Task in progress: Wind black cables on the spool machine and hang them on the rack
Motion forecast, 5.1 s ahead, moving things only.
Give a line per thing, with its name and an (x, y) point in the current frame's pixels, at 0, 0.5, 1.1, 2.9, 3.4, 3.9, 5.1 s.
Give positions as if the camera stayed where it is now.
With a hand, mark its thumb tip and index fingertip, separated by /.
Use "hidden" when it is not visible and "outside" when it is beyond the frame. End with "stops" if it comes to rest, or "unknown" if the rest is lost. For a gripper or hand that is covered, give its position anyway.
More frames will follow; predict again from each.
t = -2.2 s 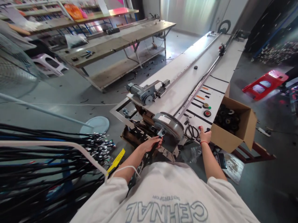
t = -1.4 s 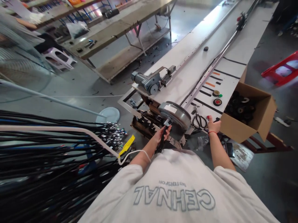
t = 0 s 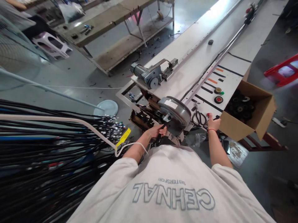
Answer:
black wrapped cable harness: (201, 78) (200, 77) (200, 76) (202, 79) (201, 75) (197, 81) (175, 111)
black-handled scissors: (199, 116) (199, 116) (199, 116) hidden (198, 119) (165, 129) (200, 117)
left hand: (166, 124)/(163, 129) (165, 126)/(166, 128) (166, 127)/(166, 129) (167, 117)/(167, 121) (164, 115)/(161, 115) (157, 110)/(157, 114) (153, 132)/(157, 131)
right hand: (210, 114)/(215, 118) (209, 113)/(216, 118) (210, 113)/(216, 118) (161, 91)/(166, 98) (196, 124)/(198, 121) (160, 122)/(162, 134) (158, 119)/(162, 122)

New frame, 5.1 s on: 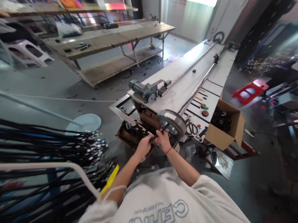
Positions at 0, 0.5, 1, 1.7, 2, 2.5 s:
black wrapped cable harness: (171, 123) (161, 139) (133, 129) (118, 152) (133, 156) (116, 150)
right hand: (156, 130)/(159, 134) (147, 148)/(155, 150) (115, 165)/(123, 167) (111, 133)/(116, 142) (145, 120)/(148, 133) (141, 119)/(140, 131)

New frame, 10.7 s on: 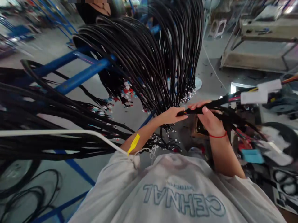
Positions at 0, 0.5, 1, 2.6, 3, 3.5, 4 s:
black cable harness with colored connectors: (196, 111) (247, 116) outside (249, 133) (259, 137) (254, 136) (249, 136)
left hand: (189, 119)/(184, 119) (194, 101)/(192, 99) (233, 125)/(226, 123) (240, 128)/(232, 129) (257, 132)/(251, 133) (253, 132)/(252, 135) (245, 137)/(246, 137)

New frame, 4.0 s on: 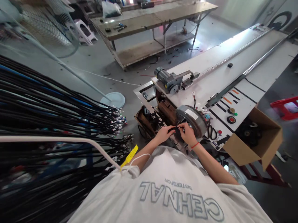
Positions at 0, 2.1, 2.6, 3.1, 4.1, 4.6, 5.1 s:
black cable harness with colored connectors: (176, 127) hidden hidden hidden hidden hidden (160, 133)
sliding cable clamp with gray lever: (218, 97) (213, 103) (215, 104) (222, 103) stops
right hand: (180, 127)/(178, 125) (206, 96)/(207, 101) (207, 96)/(207, 101) (225, 110)/(224, 106) (230, 118)/(233, 115) (228, 113)/(234, 112) (216, 127)/(228, 130)

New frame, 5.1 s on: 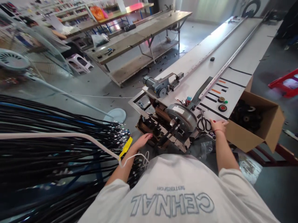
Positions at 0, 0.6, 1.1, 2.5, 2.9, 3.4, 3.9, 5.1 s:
black cable harness with colored connectors: (157, 135) (171, 131) (172, 129) (171, 132) (168, 135) (171, 129) stops
left hand: (153, 135)/(153, 138) (170, 130)/(168, 138) (171, 130)/(170, 137) (167, 135)/(166, 141) (163, 144)/(161, 150) (169, 134)/(168, 138) (171, 129)/(172, 137) (170, 133)/(169, 135)

